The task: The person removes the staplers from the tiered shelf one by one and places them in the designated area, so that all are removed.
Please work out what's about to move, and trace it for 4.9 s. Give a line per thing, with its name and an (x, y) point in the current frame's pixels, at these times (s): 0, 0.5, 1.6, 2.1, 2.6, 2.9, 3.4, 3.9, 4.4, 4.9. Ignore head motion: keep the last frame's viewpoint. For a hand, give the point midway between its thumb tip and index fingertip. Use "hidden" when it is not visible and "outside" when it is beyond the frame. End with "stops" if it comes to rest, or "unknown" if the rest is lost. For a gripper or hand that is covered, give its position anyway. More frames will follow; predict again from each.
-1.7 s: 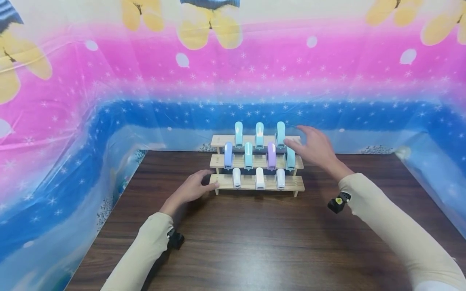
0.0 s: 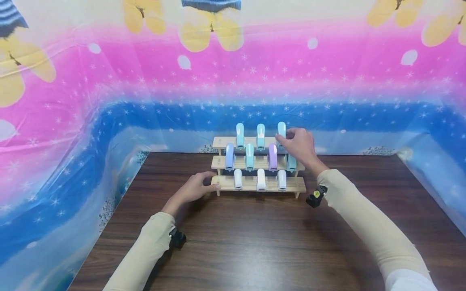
light blue stapler: (282, 134) (288, 128) (310, 133) (317, 144) (317, 155) (316, 163) (316, 170) (315, 175) stops
right hand: (272, 136) (278, 130) (300, 134) (307, 143) (308, 153) (308, 160) (308, 167) (307, 173) (307, 174) (310, 166)

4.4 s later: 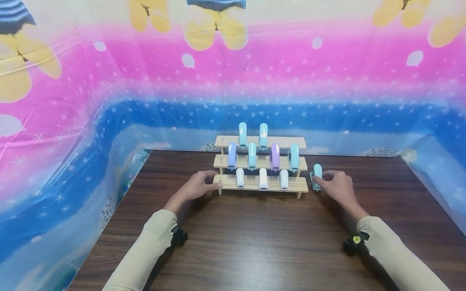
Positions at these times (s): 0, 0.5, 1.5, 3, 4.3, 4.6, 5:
right hand: (309, 174) (312, 166) (303, 144) (263, 132) (256, 140) stops

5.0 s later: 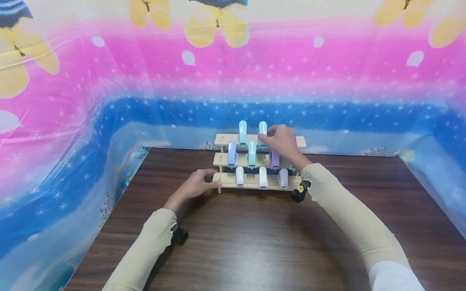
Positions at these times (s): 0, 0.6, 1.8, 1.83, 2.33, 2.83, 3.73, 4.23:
light blue stapler: (263, 133) (270, 125) (292, 123) (294, 123) (306, 129) (318, 137) (330, 155) (328, 165)
right hand: (256, 137) (263, 127) (284, 124) (285, 125) (297, 130) (308, 138) (322, 154) (321, 162)

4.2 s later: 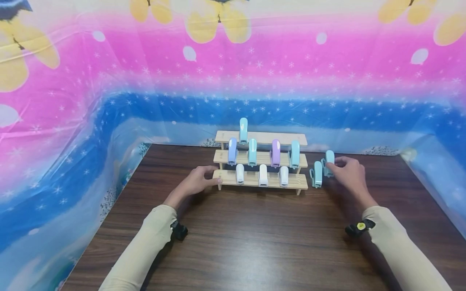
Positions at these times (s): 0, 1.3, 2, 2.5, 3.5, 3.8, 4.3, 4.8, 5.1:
light blue stapler: (329, 163) (328, 174) stops
right hand: (322, 161) (321, 170) (321, 154) (307, 139) (270, 127) (259, 126) (245, 129) (238, 132) (238, 137)

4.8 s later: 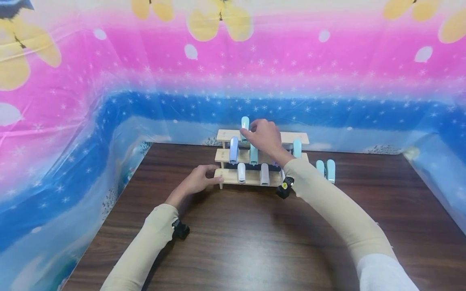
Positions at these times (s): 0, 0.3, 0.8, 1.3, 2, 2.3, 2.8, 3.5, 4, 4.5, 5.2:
light blue stapler: (245, 129) (245, 128) (245, 128) (245, 128) (247, 124) (252, 119) (266, 117) (287, 116) (302, 121) (318, 128) (334, 141)
right hand: (240, 131) (240, 136) (241, 136) (241, 135) (242, 130) (246, 123) (259, 119) (279, 119) (293, 123) (308, 129) (323, 141)

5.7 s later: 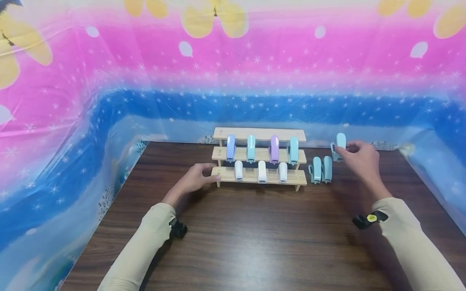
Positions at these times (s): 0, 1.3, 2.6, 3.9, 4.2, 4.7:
light blue stapler: (340, 147) (340, 170) stops
right hand: (330, 147) (333, 167) (333, 157) (295, 149) (288, 149) (284, 151)

